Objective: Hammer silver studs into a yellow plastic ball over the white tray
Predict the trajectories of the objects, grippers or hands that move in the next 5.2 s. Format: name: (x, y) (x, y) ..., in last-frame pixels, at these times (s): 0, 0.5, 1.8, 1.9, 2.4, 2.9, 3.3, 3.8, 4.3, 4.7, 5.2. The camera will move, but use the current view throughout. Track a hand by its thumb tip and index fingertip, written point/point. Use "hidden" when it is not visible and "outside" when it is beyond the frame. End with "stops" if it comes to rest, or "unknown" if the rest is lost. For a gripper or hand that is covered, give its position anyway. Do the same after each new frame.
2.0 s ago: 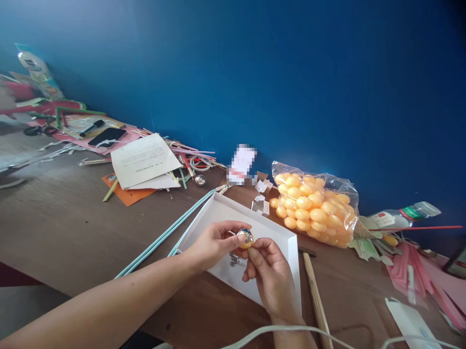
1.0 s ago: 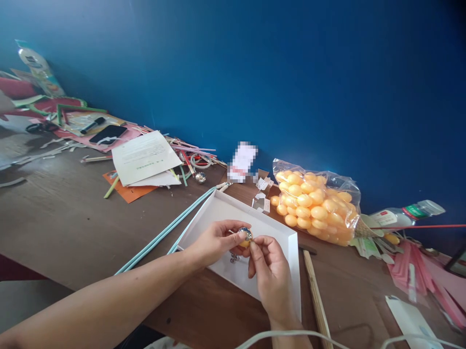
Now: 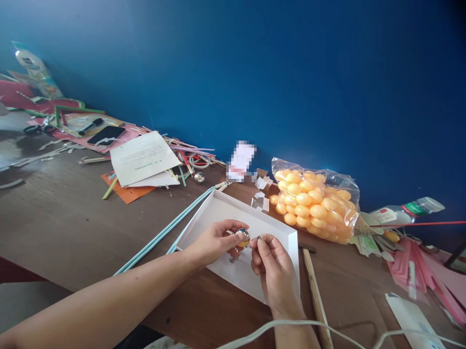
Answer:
silver stud: hidden hidden (239, 248) (242, 244) (255, 245) (256, 246) (253, 244) (252, 247) (249, 243) hidden hidden
left hand: (249, 233)/(247, 229) (248, 232)/(247, 229) (243, 224)/(244, 222) (242, 223)/(244, 221) (243, 225)/(244, 223) (243, 224)/(244, 224) (242, 223)/(243, 223) (247, 229)/(249, 228) (250, 232)/(250, 229) stops
right hand: (261, 239)/(257, 244) (256, 242)/(258, 244) (244, 253)/(242, 254) (245, 249)/(245, 252) (262, 242)/(259, 242) (263, 236)/(253, 234) (258, 243)/(255, 239) (257, 244)/(256, 243) (251, 243)/(250, 245) stops

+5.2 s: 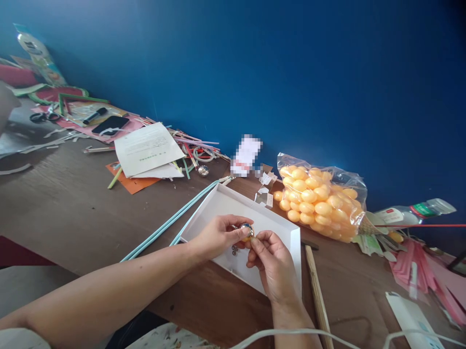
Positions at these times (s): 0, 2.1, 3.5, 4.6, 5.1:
yellow plastic ball with silver studs: (247, 233) (250, 227) hidden (243, 221) (243, 221)

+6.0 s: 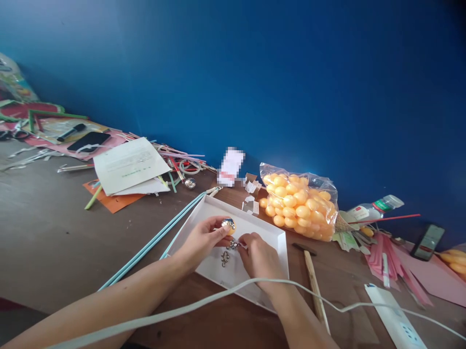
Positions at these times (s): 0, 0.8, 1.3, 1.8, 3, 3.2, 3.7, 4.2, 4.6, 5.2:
yellow plastic ball with silver studs: (228, 228) (234, 233) stops
left hand: (234, 225)/(232, 221) (235, 231)/(238, 224) (233, 229)/(238, 226) (237, 231)/(239, 229) (241, 236)/(240, 229) stops
right hand: (244, 245)/(239, 244) (252, 238)/(250, 243) (255, 239)/(253, 244) (248, 243)/(245, 245) (244, 244)/(243, 249) (244, 244)/(244, 249) (243, 243)/(243, 250) (244, 243)/(245, 249) (242, 243)/(245, 249) (243, 246)/(244, 245)

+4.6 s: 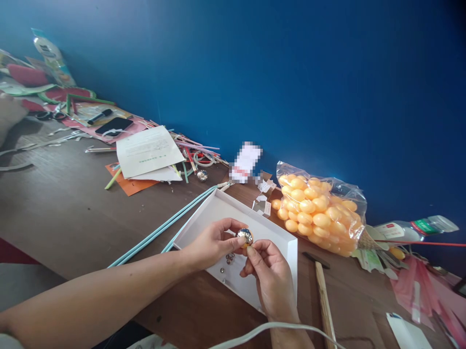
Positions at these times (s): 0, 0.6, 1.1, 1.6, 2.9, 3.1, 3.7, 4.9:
left hand: (251, 238)/(248, 231) (251, 235)/(247, 228) (249, 232)/(246, 229) (248, 230)/(246, 226) (250, 234)/(248, 227) stops

